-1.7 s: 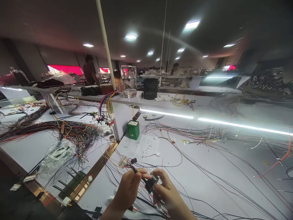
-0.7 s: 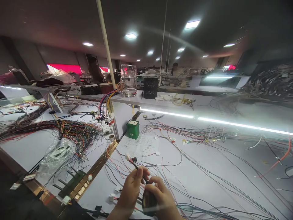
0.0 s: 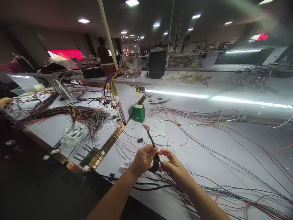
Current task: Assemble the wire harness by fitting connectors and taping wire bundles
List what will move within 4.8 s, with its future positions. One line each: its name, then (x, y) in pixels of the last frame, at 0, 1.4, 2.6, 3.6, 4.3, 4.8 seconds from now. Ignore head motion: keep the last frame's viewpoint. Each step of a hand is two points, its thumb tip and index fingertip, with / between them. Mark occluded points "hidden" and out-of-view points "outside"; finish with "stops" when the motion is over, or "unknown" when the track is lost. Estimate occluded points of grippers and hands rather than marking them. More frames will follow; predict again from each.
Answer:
black tape roll: (154, 163) (162, 162) (170, 165) hidden (172, 170) (171, 165)
taped wire harness with white connectors: (157, 153) (164, 154) (165, 151) (180, 162) (188, 197) (179, 191)
left hand: (156, 149)/(160, 152) (166, 149)/(168, 153) (163, 143)/(166, 147) (182, 166)/(182, 167) (183, 191)/(187, 184) (175, 186)/(181, 183)
right hand: (162, 159)/(160, 152) (168, 169)/(161, 161) (172, 165)/(170, 157) (175, 158)/(173, 153) (162, 158)/(160, 161) (178, 143)/(178, 146)

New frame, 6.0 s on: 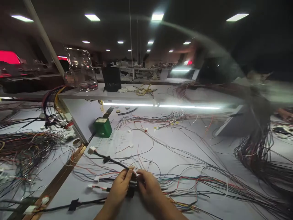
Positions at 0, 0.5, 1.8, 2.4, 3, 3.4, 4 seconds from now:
black tape roll: (131, 188) (132, 189) hidden (138, 188) (144, 170) (142, 174) (139, 181)
taped wire harness with white connectors: (135, 174) (134, 176) (146, 177) (139, 174) (143, 178) (145, 175) (145, 179)
left hand: (133, 169)/(135, 168) (135, 170)/(133, 180) (146, 180)/(145, 181) (141, 173)/(142, 178) (144, 181)/(146, 182) (146, 177)/(147, 180) (142, 169)/(142, 173)
right hand: (140, 182)/(136, 174) (140, 181)/(137, 182) (142, 187)/(139, 173) (145, 184)/(143, 172) (148, 168)/(142, 162) (142, 171)/(140, 170) (176, 164)/(175, 161)

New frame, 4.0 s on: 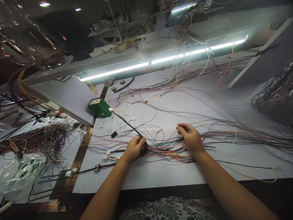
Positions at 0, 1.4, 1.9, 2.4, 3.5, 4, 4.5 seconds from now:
black tape roll: (144, 149) (150, 160) (151, 158) (151, 159) (151, 163) (148, 166) (145, 149)
taped wire harness with white connectors: (149, 145) (137, 152) (134, 152) (130, 154) (149, 150) (171, 162) (161, 166)
left hand: (145, 139)/(146, 141) (143, 150)/(145, 152) (144, 151)/(147, 155) (143, 151)/(146, 153) (162, 155)/(152, 155) (177, 171)/(174, 168) (158, 165)/(159, 162)
right hand: (179, 127)/(177, 125) (157, 132)/(157, 135) (129, 142)/(129, 144) (133, 138)/(122, 135) (155, 138)/(152, 140) (148, 164)/(143, 164) (148, 147)/(138, 143)

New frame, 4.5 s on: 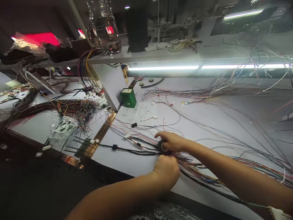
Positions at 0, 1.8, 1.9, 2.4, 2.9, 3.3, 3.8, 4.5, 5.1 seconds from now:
black tape roll: (163, 147) hidden hidden hidden (172, 150) (164, 163) (193, 136) (196, 134) (196, 134)
taped wire harness with white connectors: (182, 167) (166, 148) (166, 148) (160, 143) (158, 140) (158, 140) (152, 144) stops
left hand: (171, 167)/(172, 165) (162, 139)/(161, 145) (163, 140)/(162, 142) (155, 138)/(156, 140) (171, 161)/(164, 142) (166, 165)/(167, 155) (155, 142)/(159, 137) (146, 145)/(145, 146) (138, 138)/(140, 138)
right hand: (166, 146)/(156, 139) (173, 145)/(171, 147) (188, 133)/(186, 136) (204, 134)/(198, 130) (183, 152)/(174, 142) (185, 155)/(180, 147) (194, 144)/(191, 136) (164, 153)/(158, 149) (163, 152)/(158, 149)

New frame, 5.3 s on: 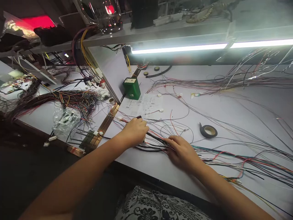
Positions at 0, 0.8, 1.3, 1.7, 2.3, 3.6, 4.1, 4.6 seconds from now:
taped wire harness with white connectors: (163, 142) (158, 148) (168, 148) (168, 150) (182, 147) stops
thin wire with small white connector: hidden hidden (165, 127) (180, 125) (142, 136) (180, 141) (186, 135) (151, 131)
left hand: (143, 133)/(144, 133) (158, 154)/(157, 146) (165, 151)/(164, 150) (165, 152)/(166, 150) (147, 142)/(142, 133) (145, 140)/(148, 139) (143, 134)/(144, 134) (143, 132)/(143, 125)
right hand: (170, 148)/(164, 140) (161, 150)/(158, 143) (187, 138)/(181, 131) (182, 127)/(179, 127) (144, 139)/(142, 138) (236, 150)/(224, 148) (258, 159)/(242, 151) (156, 140)/(152, 130)

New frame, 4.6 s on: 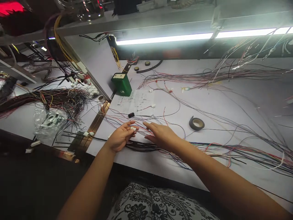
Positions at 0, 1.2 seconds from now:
taped wire harness with white connectors: (158, 149) (146, 148)
thin wire with small white connector: (143, 128) (137, 138)
left hand: (134, 129)/(135, 123) (124, 146)/(124, 145)
right hand: (148, 136)/(144, 127) (150, 143)/(148, 144)

